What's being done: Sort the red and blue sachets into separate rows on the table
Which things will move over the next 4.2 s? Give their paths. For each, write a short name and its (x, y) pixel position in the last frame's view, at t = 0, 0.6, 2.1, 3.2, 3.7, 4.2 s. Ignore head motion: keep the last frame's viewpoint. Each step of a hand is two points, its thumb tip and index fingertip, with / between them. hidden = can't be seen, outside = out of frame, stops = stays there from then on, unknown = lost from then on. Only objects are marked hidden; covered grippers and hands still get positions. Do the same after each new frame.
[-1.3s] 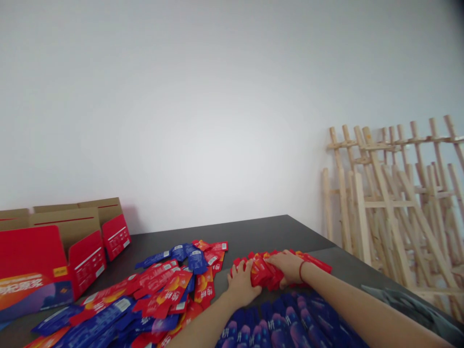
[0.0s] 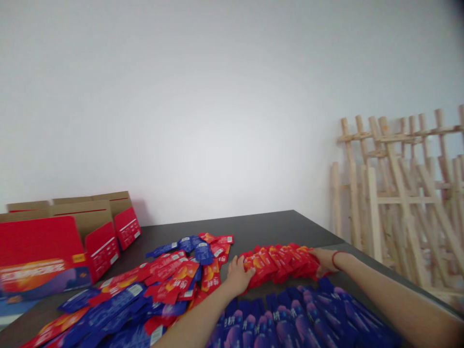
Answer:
red sachet: hidden outside outside (244, 262) hidden hidden
red sachet: hidden hidden (209, 282) (209, 282) (209, 278) (198, 304)
left hand: (254, 270)/(243, 259) outside (171, 320)/(166, 331) (177, 326)/(183, 322) outside/(189, 336) (186, 324)/(185, 291)
right hand: (323, 278)/(305, 259) outside/(178, 343) outside (233, 288)/(235, 284) (206, 276)/(212, 269) (214, 302)/(212, 303)

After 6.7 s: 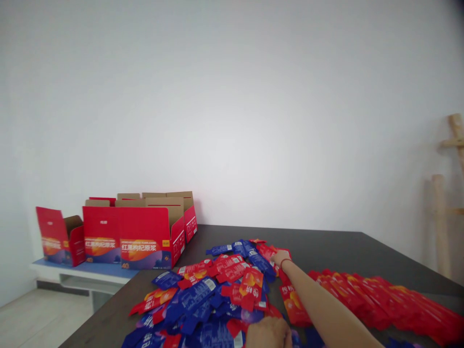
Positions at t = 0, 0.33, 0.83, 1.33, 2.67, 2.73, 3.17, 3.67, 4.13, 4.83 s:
red sachet: hidden hidden (282, 306) (283, 310) (291, 307) (290, 306) (294, 284) (297, 305) hidden hidden
red sachet: (250, 287) (250, 287) (250, 287) (250, 287) (260, 288) (260, 289) (265, 294) (274, 305) (280, 309) hidden

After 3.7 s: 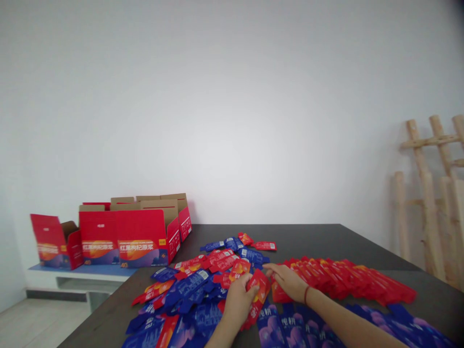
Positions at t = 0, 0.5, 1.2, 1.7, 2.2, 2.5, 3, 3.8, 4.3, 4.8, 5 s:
red sachet: hidden hidden hidden (259, 294) (285, 272) hidden hidden hidden hidden hidden hidden
red sachet: hidden hidden hidden hidden hidden hidden (275, 295) (279, 279) (276, 270) hidden hidden
red sachet: hidden hidden hidden hidden (256, 272) (256, 272) (256, 272) (258, 273) (256, 275) (255, 282) (262, 268)
left hand: (257, 288)/(259, 287) (261, 301)/(257, 284) (262, 304)/(268, 300) (256, 308)/(256, 299) (253, 312)/(257, 299) (251, 298)/(257, 296) (271, 301)/(275, 298) (266, 303)/(267, 287) (253, 292)/(256, 283) (248, 289)/(252, 277) (250, 289)/(248, 269)

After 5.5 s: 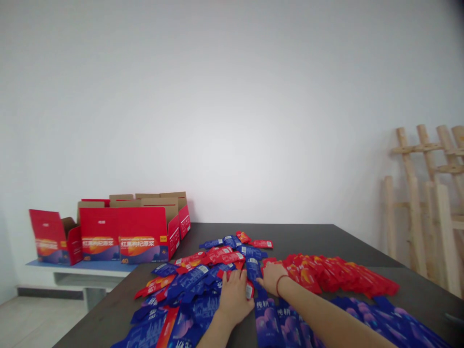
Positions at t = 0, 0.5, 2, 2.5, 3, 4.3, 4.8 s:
red sachet: (248, 290) (247, 290) (269, 272) (269, 273) (270, 274) hidden hidden
red sachet: hidden hidden hidden hidden hidden (254, 300) (272, 273)
left hand: (250, 297)/(248, 272) (241, 293)/(250, 287) (242, 272)/(245, 268) (254, 295)/(250, 274) (249, 293)/(251, 283) (243, 266)/(239, 279) (253, 283)/(259, 275)

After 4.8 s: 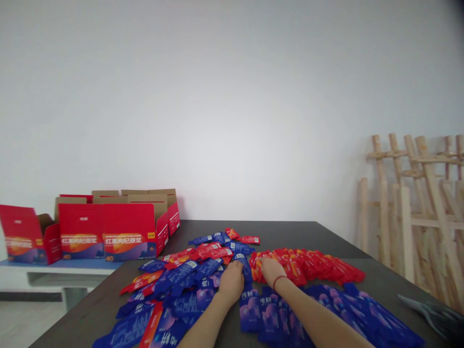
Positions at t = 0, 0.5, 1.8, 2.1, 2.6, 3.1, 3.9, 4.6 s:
blue sachet: hidden hidden (221, 282) (217, 290) (241, 301) (253, 308) (247, 314) (254, 318)
blue sachet: hidden hidden hidden hidden hidden (217, 309) (221, 298) (217, 312)
left hand: (239, 277)/(245, 269) (259, 286)/(257, 262) (221, 296)/(222, 281) (212, 294)/(219, 287) (235, 287)/(235, 274) (247, 297)/(254, 286) (234, 320)/(237, 299) (243, 328)/(251, 327)
right hand: (262, 265)/(259, 264) (275, 261)/(278, 256) (238, 288)/(229, 280) (220, 299)/(218, 290) (245, 308)/(244, 291) (256, 343)/(251, 308) (250, 335)/(250, 303) (265, 329)/(252, 302)

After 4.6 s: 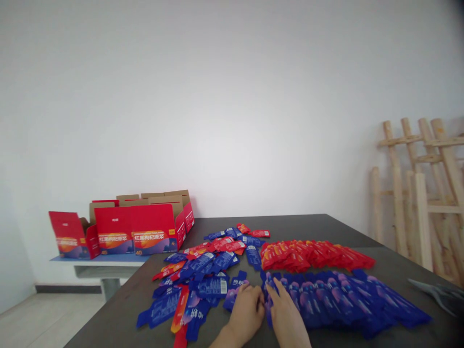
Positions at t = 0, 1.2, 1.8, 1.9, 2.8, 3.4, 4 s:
blue sachet: (235, 293) (262, 299) (259, 293) (259, 294) (256, 299) (257, 300) (252, 303)
left hand: (258, 307)/(265, 306) (246, 301)/(252, 281) (255, 305)/(259, 286) (256, 306)/(260, 287) (246, 292)/(253, 277) (247, 299)/(251, 280) (253, 257)/(260, 254)
right hand: (278, 307)/(265, 286) (285, 305)/(283, 287) (320, 273)/(333, 274) (321, 276)/(336, 277) (263, 294)/(254, 270) (259, 296)/(253, 296) (257, 316)/(251, 294)

